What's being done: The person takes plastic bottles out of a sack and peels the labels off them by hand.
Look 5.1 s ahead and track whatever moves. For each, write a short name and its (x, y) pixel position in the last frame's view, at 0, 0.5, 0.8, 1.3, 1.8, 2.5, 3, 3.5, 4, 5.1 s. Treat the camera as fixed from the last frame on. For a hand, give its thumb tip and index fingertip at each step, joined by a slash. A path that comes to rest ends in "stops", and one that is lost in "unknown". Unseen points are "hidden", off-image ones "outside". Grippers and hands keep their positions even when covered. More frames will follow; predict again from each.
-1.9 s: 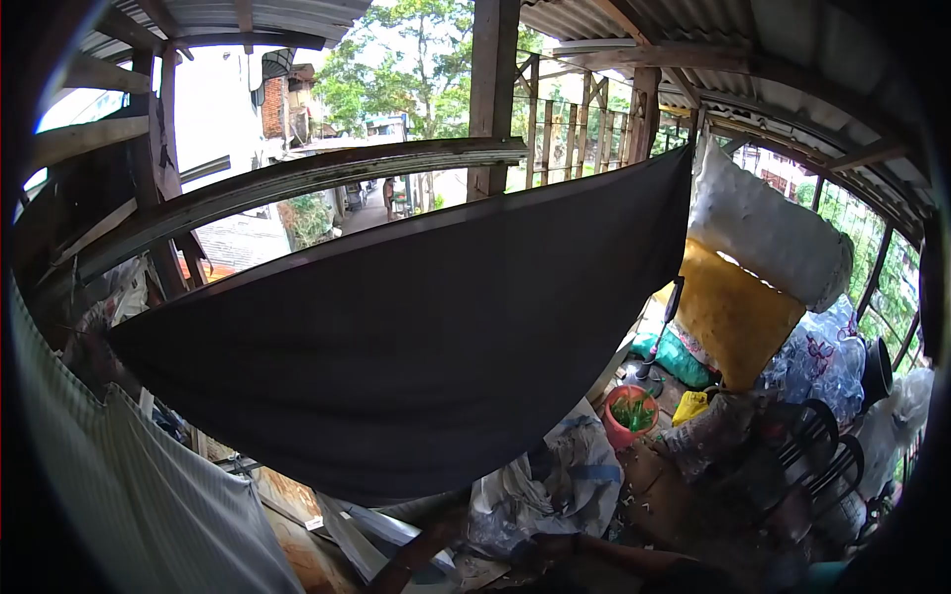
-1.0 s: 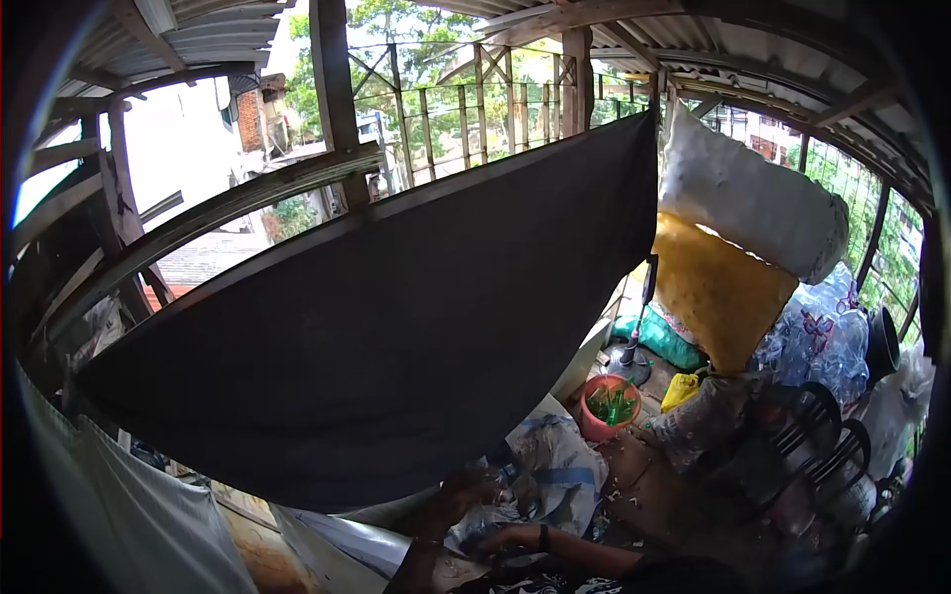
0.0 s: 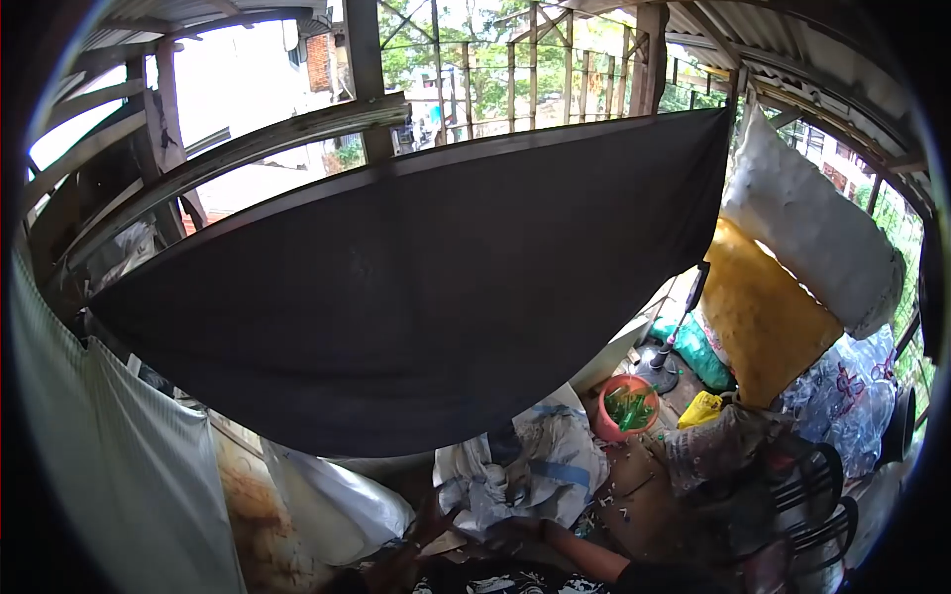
clear plastic bottle: (483, 515) (437, 539) (422, 532) (447, 531) (466, 536) (435, 510) (465, 494) (469, 516) (467, 504) (393, 516)
left hand: (463, 506)/(451, 490) (415, 518)/(437, 497) (402, 530)/(418, 519) (431, 528)/(433, 524) (446, 551)/(446, 549) (407, 476)/(431, 475) (412, 425)/(432, 434) (452, 479)/(456, 487) (431, 473)/(444, 476) (387, 530)/(385, 517)
right hand: (495, 526)/(482, 532) (439, 540)/(427, 556) (432, 564)/(427, 560) (455, 551)/(458, 535) (476, 532)/(477, 523) (441, 549)/(442, 535) (487, 495)/(455, 503) (462, 540)/(480, 531) (487, 515)/(476, 505) (400, 519)/(392, 506)

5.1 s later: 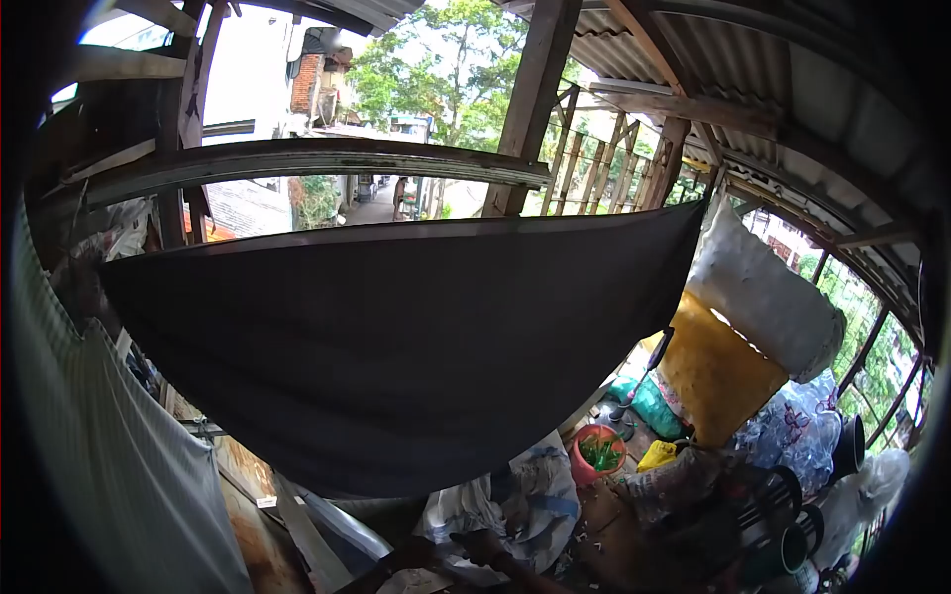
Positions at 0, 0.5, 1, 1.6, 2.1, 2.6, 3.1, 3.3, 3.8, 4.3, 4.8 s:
clear plastic bottle: (450, 549) (452, 553) (475, 530) (519, 516) (548, 507) (564, 501) (542, 527) (536, 530) (480, 547) (457, 552) (452, 562)
left hand: (443, 564)/(434, 553) (443, 574)/(441, 566) (478, 562)/(485, 557) (533, 526)/(520, 508) (532, 516)/(545, 490) (551, 537)/(560, 503) (537, 533)/(538, 518) (530, 527)/(526, 518) (491, 542)/(468, 536) (472, 538)/(446, 540) (448, 537)/(452, 548)
right hand: (464, 550)/(451, 539) (449, 540)/(442, 532) (485, 506)/(480, 504) (532, 504)/(519, 501) (549, 520)/(539, 534) (566, 518)/(564, 533) (560, 540)/(566, 549) (554, 545)/(563, 550) (489, 570)/(484, 566) (459, 563)/(467, 555) (456, 579)/(469, 559)

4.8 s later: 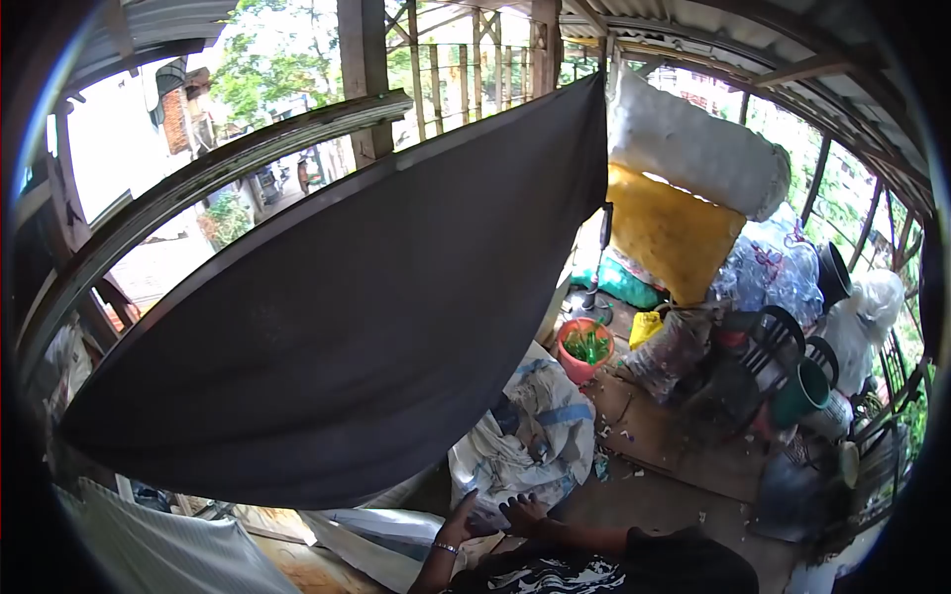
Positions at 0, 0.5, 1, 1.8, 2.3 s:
clear plastic bottle: (490, 518) (485, 528) (492, 489) (573, 433) (574, 428)
left hand: (475, 496)/(485, 503) (448, 475)/(480, 468) (449, 481)/(456, 475) (525, 403)/(547, 410) (541, 421)/(541, 423)
right hand: (501, 533)/(504, 508) (493, 545)/(496, 527) (513, 512)/(513, 487) (597, 435)/(574, 426) (595, 419)/(593, 404)

